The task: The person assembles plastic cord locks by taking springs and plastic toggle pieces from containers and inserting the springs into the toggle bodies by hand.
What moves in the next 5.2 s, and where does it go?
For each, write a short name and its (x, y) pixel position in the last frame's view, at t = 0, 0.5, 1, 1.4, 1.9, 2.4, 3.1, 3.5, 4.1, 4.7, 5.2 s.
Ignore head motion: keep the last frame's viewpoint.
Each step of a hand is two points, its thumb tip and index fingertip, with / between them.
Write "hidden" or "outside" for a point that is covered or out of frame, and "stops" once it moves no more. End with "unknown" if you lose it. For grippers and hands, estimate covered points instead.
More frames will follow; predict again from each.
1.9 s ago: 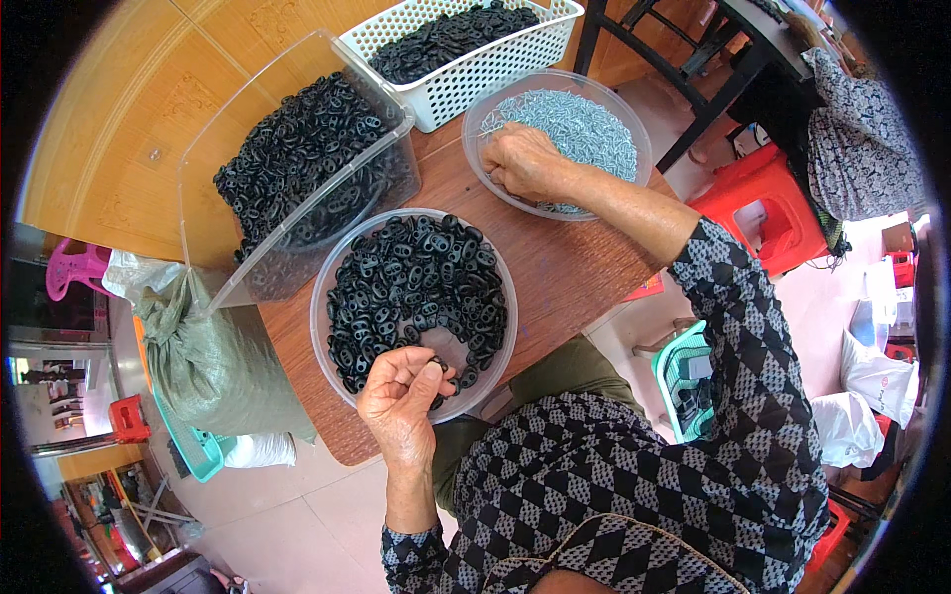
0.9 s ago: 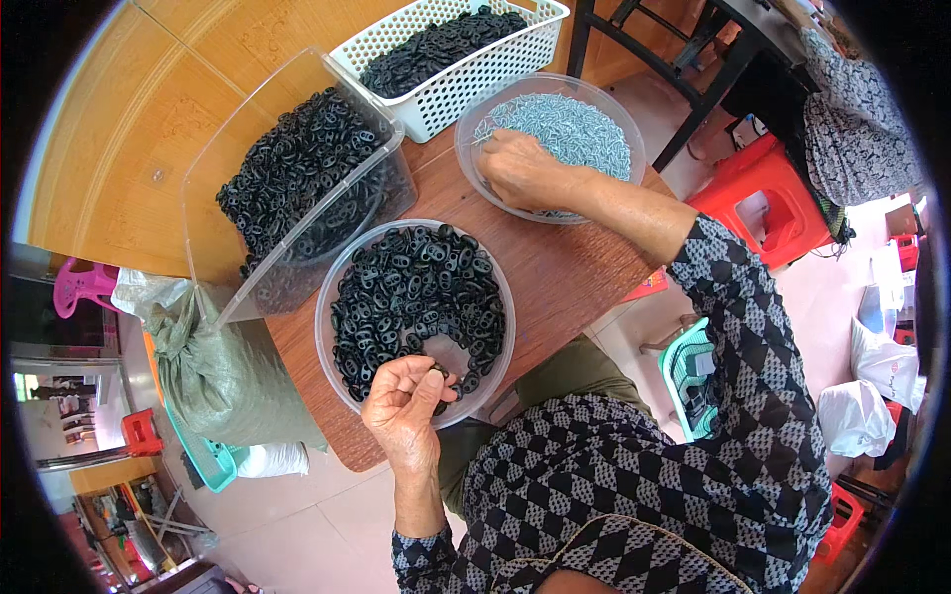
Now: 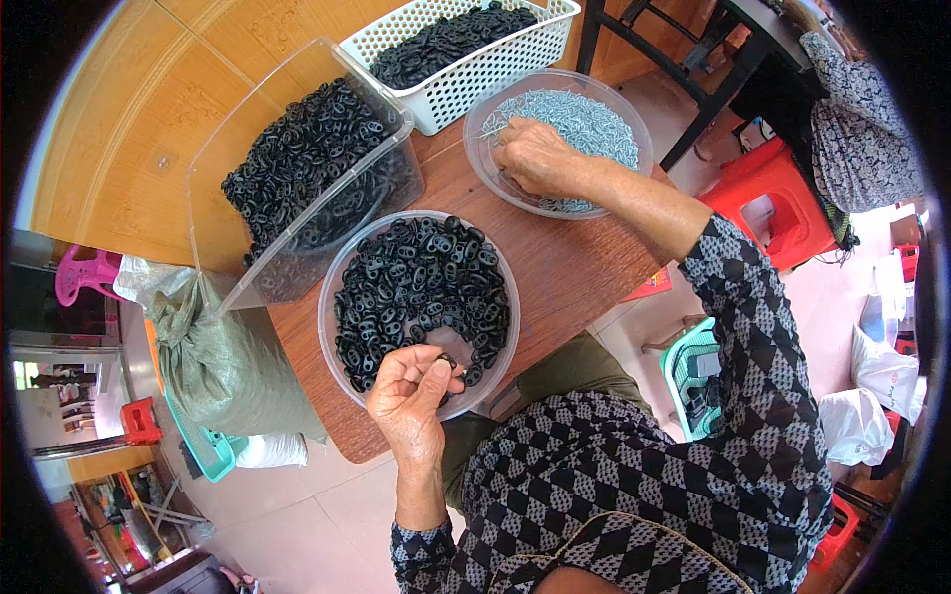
black plastic toggle piece: (446, 361) (448, 354) (456, 345) (448, 348) (437, 352) (424, 356) (421, 357) (420, 355) (421, 358) (426, 356) (413, 353)
left hand: (442, 363)/(433, 353) (442, 357)/(439, 345) (450, 349)/(450, 338) (450, 349)/(452, 350) (439, 354)/(442, 351) (429, 359)/(420, 341) (421, 359)/(420, 347) (424, 359)/(422, 349) (423, 362)/(422, 350) (429, 360)/(425, 351) (414, 354)/(413, 344)
right hand: (512, 168)/(516, 167) (510, 166)/(512, 164) (469, 341)/(479, 334) (474, 359)/(477, 347) (456, 350)/(448, 343) (455, 337)/(453, 332) (440, 353)/(441, 348) (438, 350)/(441, 349) (438, 350)/(443, 349) (438, 351)/(442, 350) (421, 346)/(431, 341)

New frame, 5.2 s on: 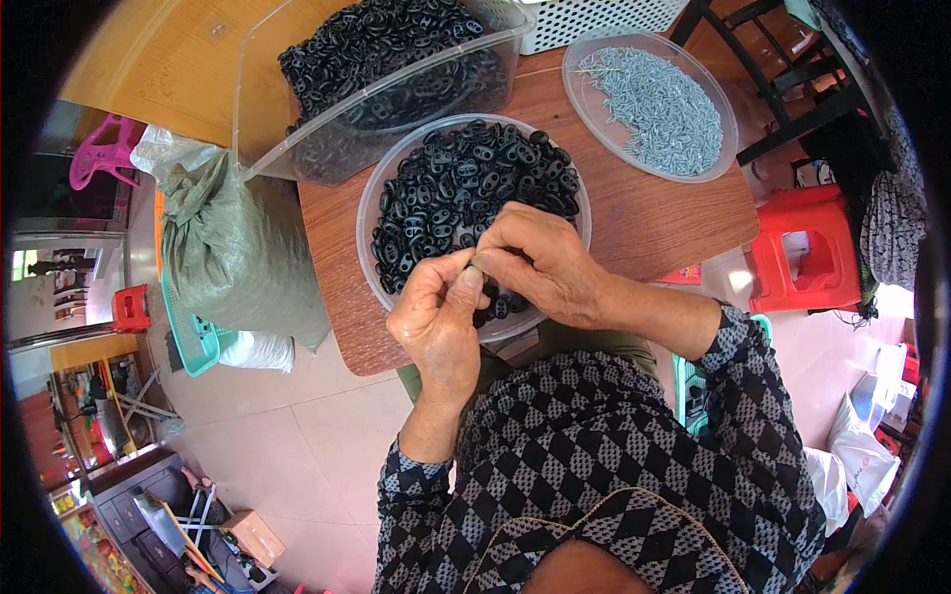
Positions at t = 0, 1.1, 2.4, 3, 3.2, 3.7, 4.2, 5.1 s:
black plastic toggle piece: (471, 267) (429, 275) (438, 276) (461, 264) (466, 251) (450, 240) (440, 237) (424, 255)
small metal spring: hidden (437, 268) (447, 269) (471, 257) (474, 244) (456, 231) (442, 226) (427, 246)
left hand: (472, 269)/(472, 258) (431, 278)/(425, 266) (443, 280)/(434, 266) (464, 270)/(458, 255) (469, 256)/(465, 244) (450, 241)/(448, 238) (441, 239)/(438, 235) (418, 259)/(418, 253)
right hand: (484, 261)/(495, 259) (511, 230)/(495, 224) (520, 272)/(521, 264) (512, 222)/(520, 222) (510, 214)/(511, 222) (484, 237)/(480, 245) (471, 260)/(464, 240) (504, 237)/(511, 234)

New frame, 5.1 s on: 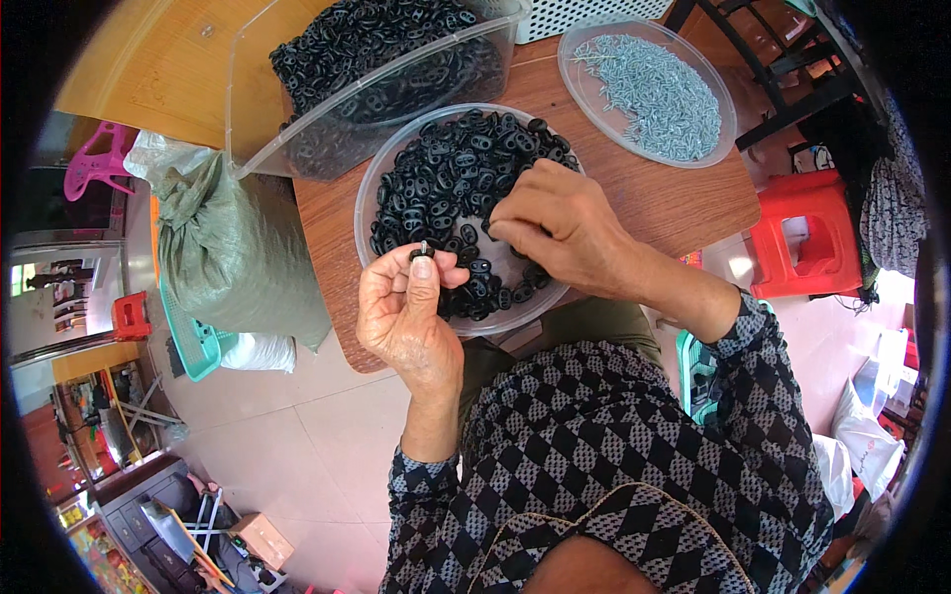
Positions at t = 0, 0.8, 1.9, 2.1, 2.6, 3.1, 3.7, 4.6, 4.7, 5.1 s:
black plastic toggle piece: (421, 254) (433, 268) (429, 273) (433, 259) (437, 250) (446, 254) (455, 253) stops
small metal spring: (423, 245) (440, 262) (435, 265) (438, 249) (443, 242) (454, 245) hidden hidden hidden hidden
left hand: (415, 258)/(415, 252) (427, 275)/(429, 266) (423, 276)/(425, 269) (424, 262)/(431, 258) (428, 254)/(435, 250) (436, 259)/(436, 249) (447, 263)/(440, 244) (450, 258)/(436, 234) (454, 258)/(441, 232) (447, 253)/(439, 228)
right hand: (502, 234)/(509, 231) (517, 245)/(519, 239) (490, 243)/(481, 227) (491, 254)/(473, 239) (479, 258)/(473, 238) (483, 239)/(473, 227) (478, 231)/(468, 227) (477, 251)/(466, 239) (478, 251)/(466, 236) (474, 268)/(468, 236)

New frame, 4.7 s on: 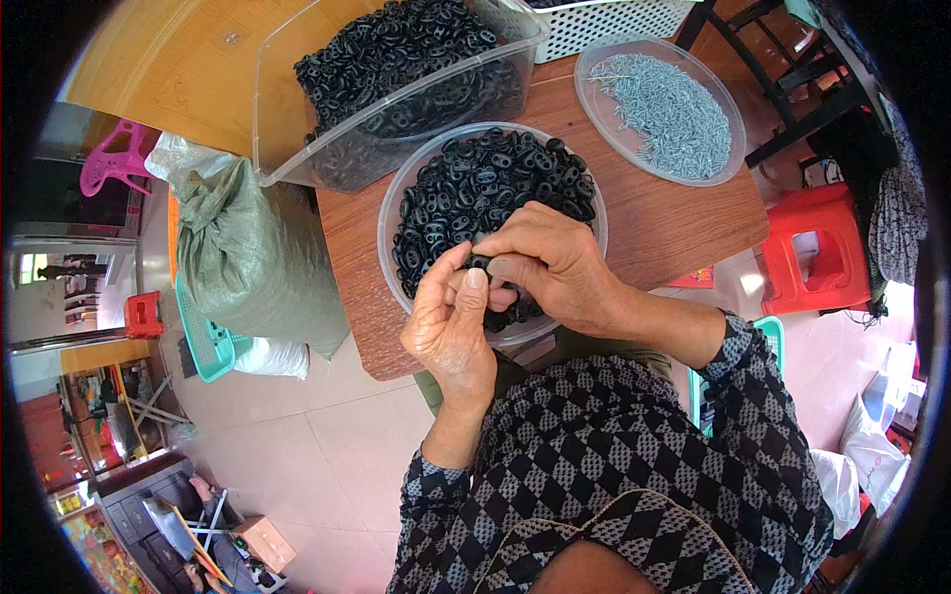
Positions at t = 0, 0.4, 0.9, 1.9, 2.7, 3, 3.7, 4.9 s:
left hand: (474, 274)/(462, 249) (468, 269)/(460, 245) (473, 273)/(460, 244) (483, 282)/(468, 247) (477, 287)/(465, 258) (472, 286)/(460, 260) (474, 285)/(459, 254) (495, 280)/(489, 249)
right hand: (497, 268)/(486, 253) (493, 284)/(489, 254) (497, 287)/(492, 252) (503, 279)/(488, 255) (495, 297)/(484, 263) (491, 293)/(485, 259) (493, 289)/(492, 256) (529, 250)/(527, 232)

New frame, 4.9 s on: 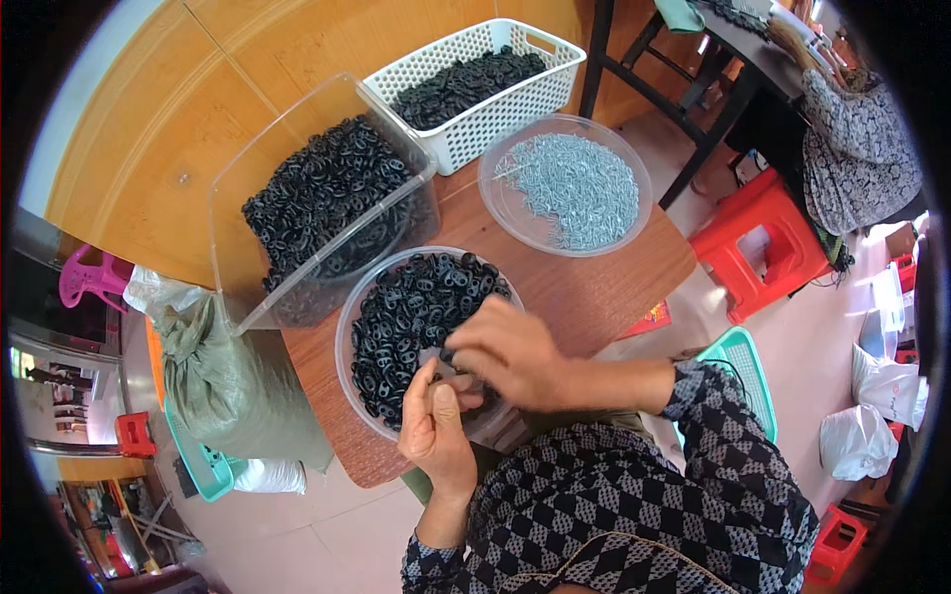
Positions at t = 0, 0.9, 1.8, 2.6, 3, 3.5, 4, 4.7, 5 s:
black plastic toggle piece: hidden hidden hidden (439, 359) (441, 358) (429, 380) (452, 385) (437, 369) (444, 363)
left hand: (443, 388)/(435, 363) (441, 368)/(440, 356) (460, 375)/(456, 360) (430, 360)/(411, 349) (443, 364)/(434, 348) (432, 381)/(431, 377) (453, 392)/(444, 378) (437, 370)/(435, 366) (451, 362)/(442, 359)
right hand: (464, 360)/(459, 347) (498, 215)/(493, 210) (485, 301)/(481, 295) (453, 366)/(451, 359) (450, 357)/(450, 356) (512, 255)/(512, 248) (510, 204)/(512, 203) (481, 311)/(483, 307) (471, 367)/(479, 362)

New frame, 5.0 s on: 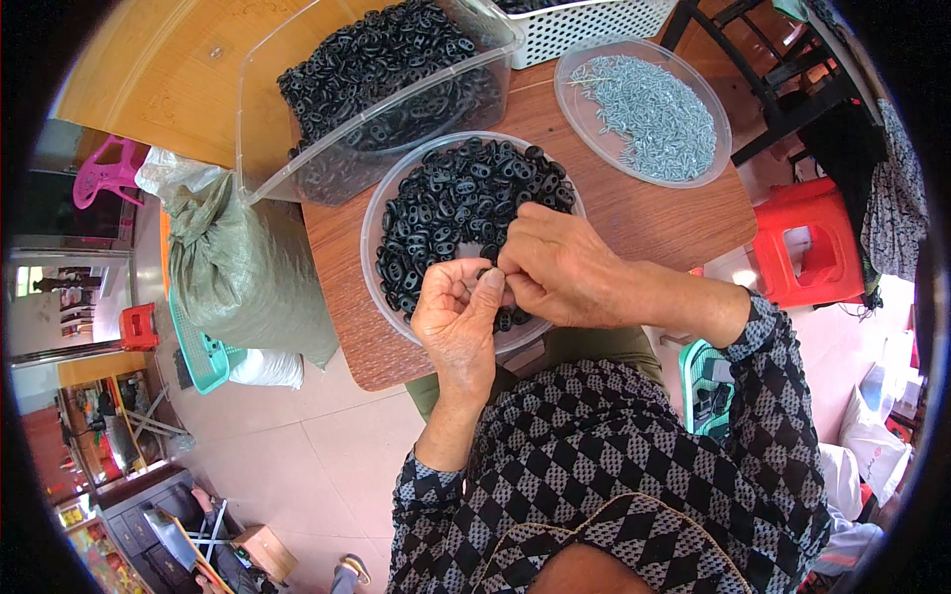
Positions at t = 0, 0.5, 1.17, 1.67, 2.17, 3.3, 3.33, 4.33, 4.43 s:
black plastic toggle piece: (484, 273) (462, 279) (467, 284) (475, 285) (476, 293) (438, 269) (431, 267) (433, 284) (435, 283)
small metal spring: hidden hidden (479, 274) (483, 277) hidden (448, 262) (441, 262) (439, 277) (440, 277)
left hand: (493, 273)/(483, 268) (462, 281)/(452, 275) (464, 285)/(465, 274) (474, 288)/(472, 279) (474, 295)/(472, 290) (432, 270)/(436, 259) (428, 271)/(429, 259) (429, 287)/(425, 268) (430, 286)/(426, 268)
right hand: (513, 284)/(523, 279) (493, 299)/(498, 287) (494, 277)/(495, 278) (496, 281)/(496, 283) (494, 294)/(499, 295) (478, 263)/(477, 255) (483, 252)/(480, 242) (490, 266)/(490, 255) (493, 263)/(491, 252)

